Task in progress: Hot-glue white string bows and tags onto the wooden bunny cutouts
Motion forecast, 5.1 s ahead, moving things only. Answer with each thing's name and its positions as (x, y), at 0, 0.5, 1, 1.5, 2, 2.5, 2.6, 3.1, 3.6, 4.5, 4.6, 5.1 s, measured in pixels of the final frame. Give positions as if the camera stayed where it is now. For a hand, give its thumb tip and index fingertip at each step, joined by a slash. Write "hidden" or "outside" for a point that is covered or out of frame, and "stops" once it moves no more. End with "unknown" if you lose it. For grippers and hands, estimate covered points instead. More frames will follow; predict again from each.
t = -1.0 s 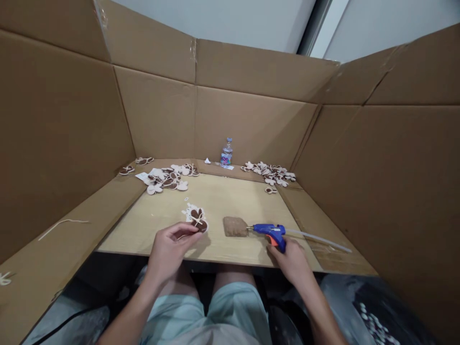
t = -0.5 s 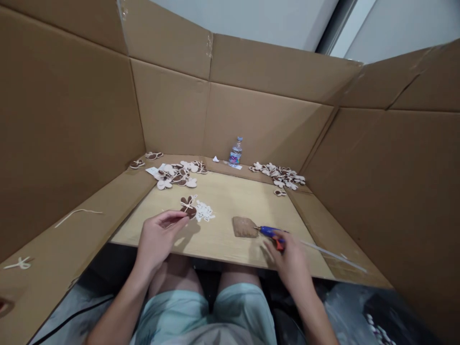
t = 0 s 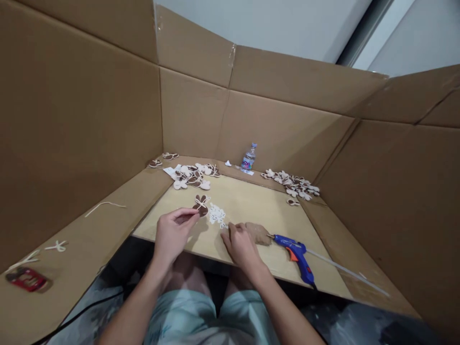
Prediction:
brown wooden bunny cutout with white bow: (201, 205) (209, 211) (219, 218) (223, 223) (220, 218) (219, 217) (219, 218) (224, 220) (231, 223) (237, 238) (240, 240) (244, 258)
small white tag: hidden (224, 252) (227, 254) (227, 247) (227, 241) (228, 234) (228, 236) (240, 236) (238, 240) (240, 255) (241, 256) (244, 266)
left hand: (201, 216)/(200, 215) (209, 222)/(207, 221) (219, 228)/(217, 227) (222, 229)/(222, 225) (218, 226)/(218, 222) (215, 223)/(216, 219) (216, 224)/(216, 220) (224, 234)/(220, 230) (229, 243)/(233, 238) (236, 254)/(227, 255) (237, 255)/(230, 255) (248, 278)/(231, 267)
right hand: (224, 234)/(227, 229) (227, 262)/(223, 255) (234, 259)/(227, 262) (242, 243)/(239, 244) (228, 237)/(223, 242) (229, 232)/(229, 233) (231, 233)/(231, 232) (241, 242)/(239, 237) (244, 246)/(247, 243) (244, 252)/(248, 240) (256, 243)/(249, 226) (250, 261)/(242, 257)

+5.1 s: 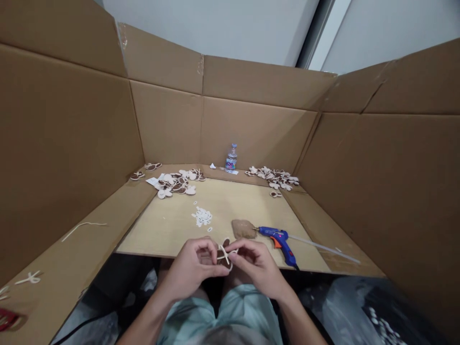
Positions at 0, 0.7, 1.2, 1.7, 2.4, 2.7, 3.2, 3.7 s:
blue hot glue gun: (277, 236) (277, 236) (277, 236) (277, 235) (287, 226) (279, 225) (268, 232) (269, 233)
brown wooden bunny cutout with white bow: (225, 254) (232, 264) hidden hidden hidden hidden hidden hidden
small white tag: (225, 262) (231, 275) hidden hidden hidden hidden hidden hidden
brown wooden bunny cutout with white bow: hidden hidden hidden hidden (228, 209) (228, 221) (233, 228) (232, 230)
left hand: (230, 272)/(214, 265) (228, 278)/(223, 265) (193, 207)/(195, 207) (202, 186)/(200, 183) (228, 213)/(228, 214) (230, 229)/(234, 225) (237, 240)/(238, 233) (235, 242)/(237, 234)
right hand: (230, 255)/(224, 253) (237, 262)/(233, 263) (235, 261)/(229, 248) (286, 251)/(287, 253) (289, 237)/(289, 232) (279, 240)/(280, 231) (268, 248)/(268, 242) (271, 249)/(270, 241)

